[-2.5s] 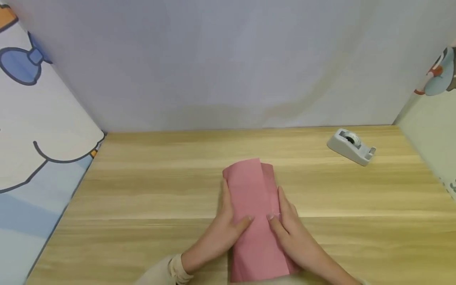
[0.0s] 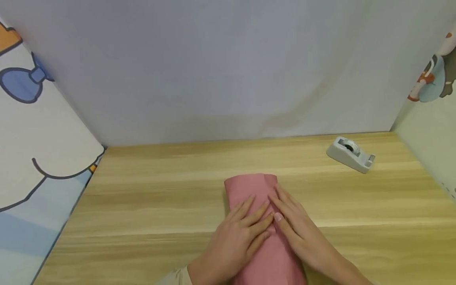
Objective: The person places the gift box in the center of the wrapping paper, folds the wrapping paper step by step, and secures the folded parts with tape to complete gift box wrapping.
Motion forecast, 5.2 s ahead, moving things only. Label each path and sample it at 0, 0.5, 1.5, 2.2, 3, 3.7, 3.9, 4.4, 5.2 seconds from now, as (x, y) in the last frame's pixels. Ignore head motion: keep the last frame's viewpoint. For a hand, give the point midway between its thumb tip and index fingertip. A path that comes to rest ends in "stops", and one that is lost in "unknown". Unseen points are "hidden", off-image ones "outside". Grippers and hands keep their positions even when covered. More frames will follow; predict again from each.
left hand: (268, 219) (269, 218) (267, 219) (267, 219) (267, 219) (268, 217) (268, 218) (266, 217) (262, 237)
right hand: (266, 199) (266, 199) (264, 202) (262, 204) (262, 205) (270, 186) (270, 181) (266, 202) (258, 226)

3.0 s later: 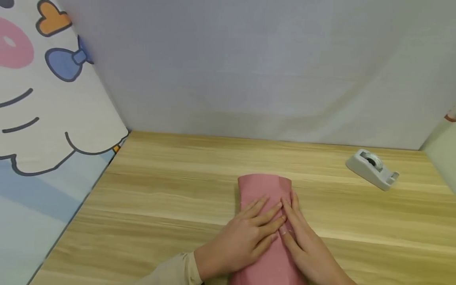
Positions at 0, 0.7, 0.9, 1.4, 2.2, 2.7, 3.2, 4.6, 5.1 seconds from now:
left hand: (277, 221) (278, 219) (277, 219) (276, 219) (269, 237) (262, 237) (268, 237) (262, 230) (261, 229)
right hand: (273, 207) (283, 189) (283, 184) (278, 204) (267, 226) (267, 231) (267, 225) (291, 273) (307, 275)

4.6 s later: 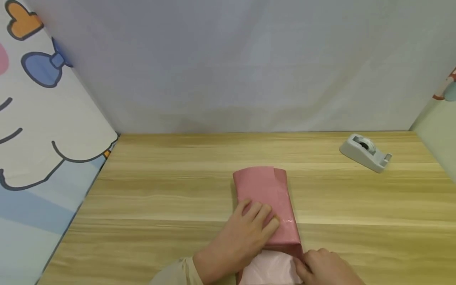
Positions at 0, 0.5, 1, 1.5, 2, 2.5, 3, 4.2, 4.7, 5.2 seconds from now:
gray tape dispenser: (365, 153) (365, 153) (365, 153) (366, 154) (363, 155) (353, 169) (344, 176) (341, 178) stops
right hand: (293, 262) (309, 264) (374, 167) (367, 151) (361, 158) (351, 173) (347, 176) (339, 183) (348, 192) unknown

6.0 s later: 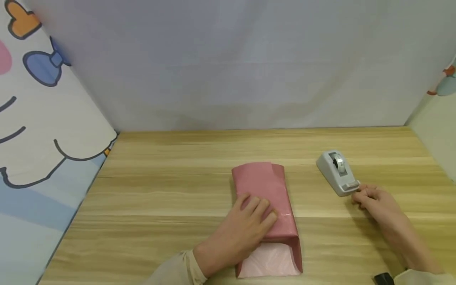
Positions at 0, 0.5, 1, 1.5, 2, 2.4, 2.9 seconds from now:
right hand: (343, 197) (339, 204) (306, 200) (276, 196) (273, 197) (275, 198) (278, 199)

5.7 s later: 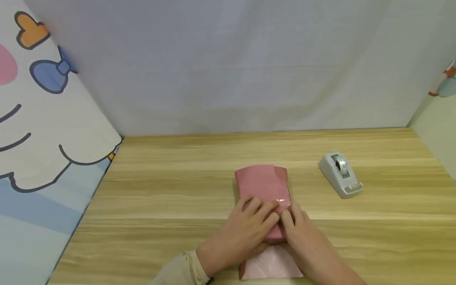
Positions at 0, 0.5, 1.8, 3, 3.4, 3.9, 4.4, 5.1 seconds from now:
right hand: (275, 223) (287, 235) (278, 255) (274, 251) (278, 254) (271, 270) (278, 240) (277, 231)

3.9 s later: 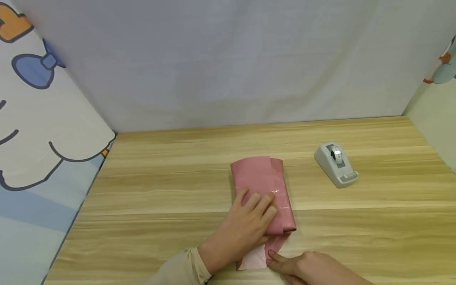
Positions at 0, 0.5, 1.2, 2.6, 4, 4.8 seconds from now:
right hand: (268, 261) (274, 231) (273, 223) (273, 225) (271, 229) (246, 272)

